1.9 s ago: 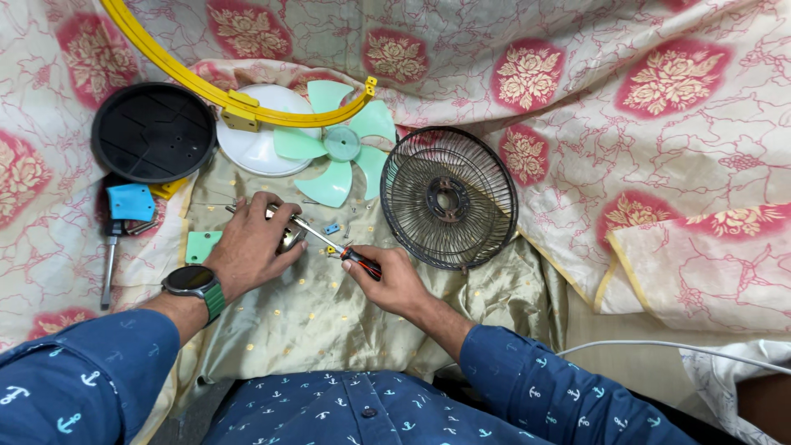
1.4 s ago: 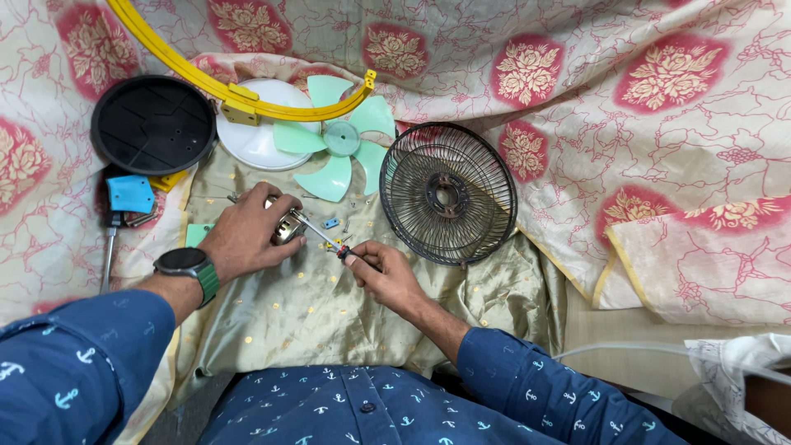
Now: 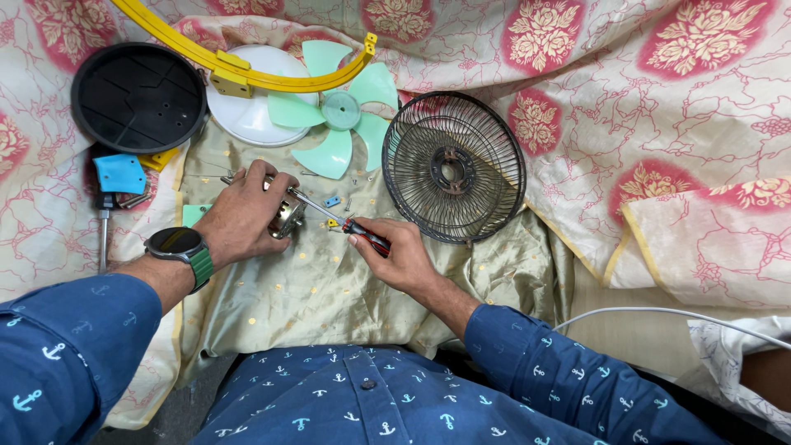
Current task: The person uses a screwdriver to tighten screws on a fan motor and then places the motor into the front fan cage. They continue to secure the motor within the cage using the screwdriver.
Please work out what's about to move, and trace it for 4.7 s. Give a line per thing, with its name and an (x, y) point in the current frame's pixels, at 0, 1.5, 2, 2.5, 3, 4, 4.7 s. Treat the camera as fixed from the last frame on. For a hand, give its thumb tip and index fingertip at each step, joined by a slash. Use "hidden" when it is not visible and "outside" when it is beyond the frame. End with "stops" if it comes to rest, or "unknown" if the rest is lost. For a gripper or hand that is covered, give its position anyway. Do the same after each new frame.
red and black screwdriver: (345, 224) (351, 216) (346, 216) (336, 215) (319, 206) stops
metal fan motor: (282, 210) (270, 207) (247, 203) (233, 174) (274, 202) (278, 235) (268, 214)
left hand: (285, 244)/(289, 181) (295, 227)/(244, 181) (265, 217)/(222, 190) (223, 175)/(225, 176) (285, 236)/(255, 168) (300, 264)/(266, 202) (291, 244)/(254, 190)
right hand: (353, 239)/(354, 219) (358, 232)/(367, 214) (353, 237)/(365, 205) (350, 238)/(355, 205) (338, 189)/(311, 208) (296, 239)/(295, 206) (385, 190)/(351, 207)

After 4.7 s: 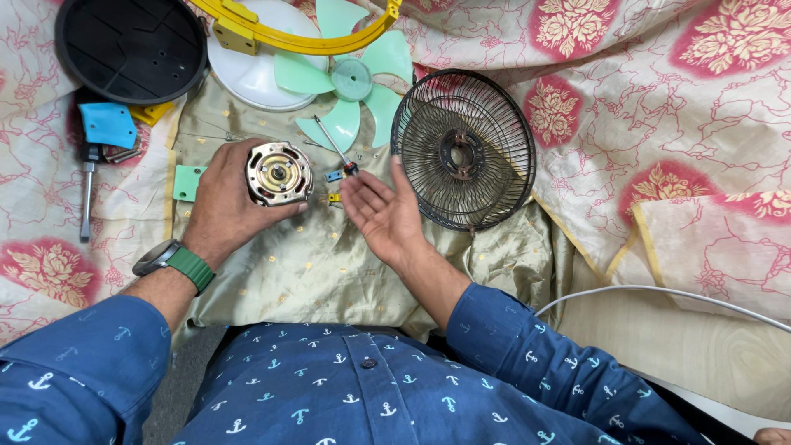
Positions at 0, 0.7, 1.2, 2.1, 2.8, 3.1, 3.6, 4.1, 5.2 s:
black wire fan cage with open hub: (462, 152) (458, 151) (453, 146) (331, 128) (277, 167) (276, 175) stops
left hand: (298, 207)/(264, 147) (308, 208)/(257, 140) (306, 187)/(258, 132) (109, 82)/(232, 89) (160, 137)/(185, 147) (162, 153)/(187, 162) (166, 149)/(190, 161) (163, 143)/(186, 156) (160, 135)/(169, 144)
right hand: (398, 162)/(360, 177) (413, 182)/(381, 171) (421, 175)/(400, 159) (364, 206)/(340, 226) (355, 237)/(348, 269) (358, 240)/(349, 272) (357, 239)/(349, 273) (349, 235)/(349, 268) (368, 201)/(367, 181)

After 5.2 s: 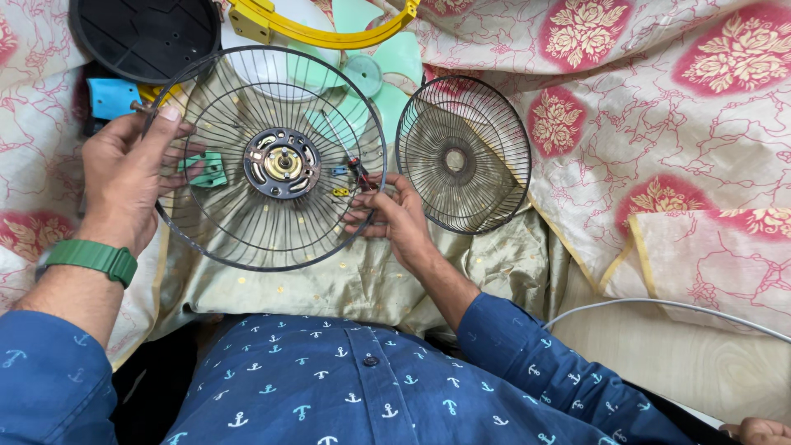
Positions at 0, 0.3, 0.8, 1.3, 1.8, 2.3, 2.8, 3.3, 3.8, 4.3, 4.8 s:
left hand: (170, 112)/(177, 122) (163, 117)/(171, 127) (166, 140)/(172, 152) (172, 154)/(176, 156) (171, 152)/(174, 158) (173, 151)/(178, 156) (178, 155)/(180, 162) (181, 164)/(182, 166) (173, 146)/(127, 135) (305, 198)/(273, 118) (302, 202)/(271, 128)
right hand: (373, 197)/(373, 177) (370, 193)/(374, 173) (378, 166)/(375, 148) (378, 158)/(380, 141) (378, 162)/(378, 146) (381, 165)/(383, 148) (381, 166)/(381, 150) (382, 164)/(383, 146) (380, 162)/(382, 145) (381, 162)/(381, 146) (383, 160)/(385, 140)

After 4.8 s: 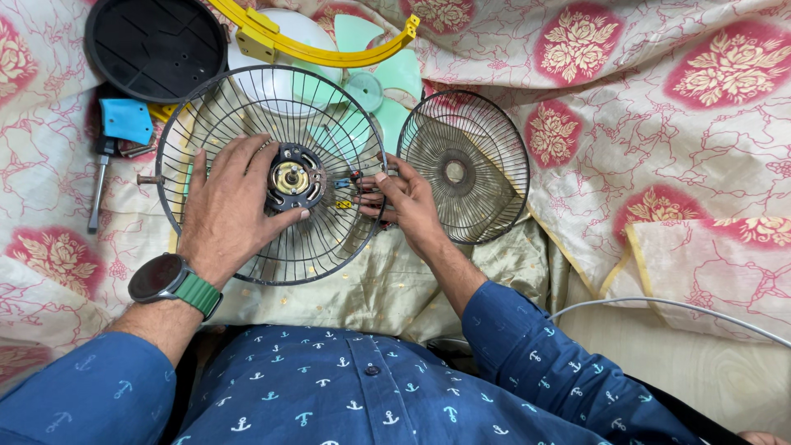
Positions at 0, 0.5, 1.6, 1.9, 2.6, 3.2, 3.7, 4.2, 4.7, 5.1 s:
red and black screwdriver: (355, 173) (355, 173) (358, 181) (368, 180) (432, 149) (396, 144) (396, 155) (414, 129) (332, 149) (335, 149)
right hand: (382, 174)/(384, 154) (383, 174)/(387, 156) (366, 220)/(382, 200) (371, 212)/(376, 190) (411, 161)/(415, 170) (391, 159)/(393, 164) (389, 173)/(393, 156) (396, 146)/(397, 137) (320, 175)/(318, 165) (321, 176)/(326, 164)

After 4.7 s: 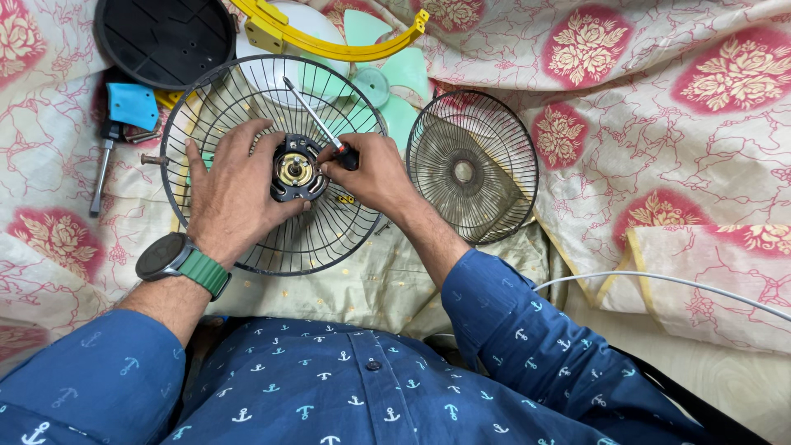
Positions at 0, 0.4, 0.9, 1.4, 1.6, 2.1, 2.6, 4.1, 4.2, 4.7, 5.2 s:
red and black screwdriver: (337, 143) (341, 144) (341, 147) (342, 144) (341, 142) (336, 149) (338, 145) (363, 130) (373, 127) (394, 123) (364, 141)
left hand: (303, 210)/(280, 139) (303, 212)/(282, 138) (301, 212)/(283, 137) (302, 212)/(283, 137) (303, 212)/(282, 138) (304, 212)/(284, 139) (304, 212)/(285, 139) (317, 197)/(300, 139) (322, 192)/(313, 150) (323, 178)/(318, 169) (321, 178)/(317, 171)
right hand: (326, 168)/(324, 159) (326, 170)/(332, 158) (329, 169)/(331, 162) (329, 169)/(329, 162) (329, 169)/(330, 161) (325, 171)/(328, 166) (325, 167)/(330, 161) (376, 152)/(380, 120) (385, 141)/(394, 120) (409, 116)/(439, 86) (366, 136)/(394, 74)

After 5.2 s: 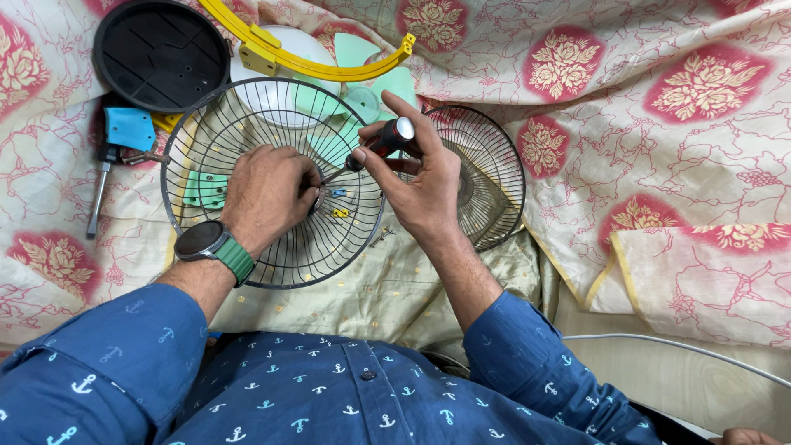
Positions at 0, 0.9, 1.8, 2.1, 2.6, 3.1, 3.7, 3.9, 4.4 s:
red and black screwdriver: (358, 158) (346, 157) (335, 152) (336, 155) (337, 152) (336, 153) (342, 156) stops
right hand: (360, 153)/(386, 93) (343, 156)/(365, 88) (332, 158)/(333, 101) (344, 152)/(335, 92) (350, 148)/(343, 84) (334, 152)/(338, 93) (339, 150)/(350, 88) (348, 153)/(349, 96) (343, 160)/(350, 102)

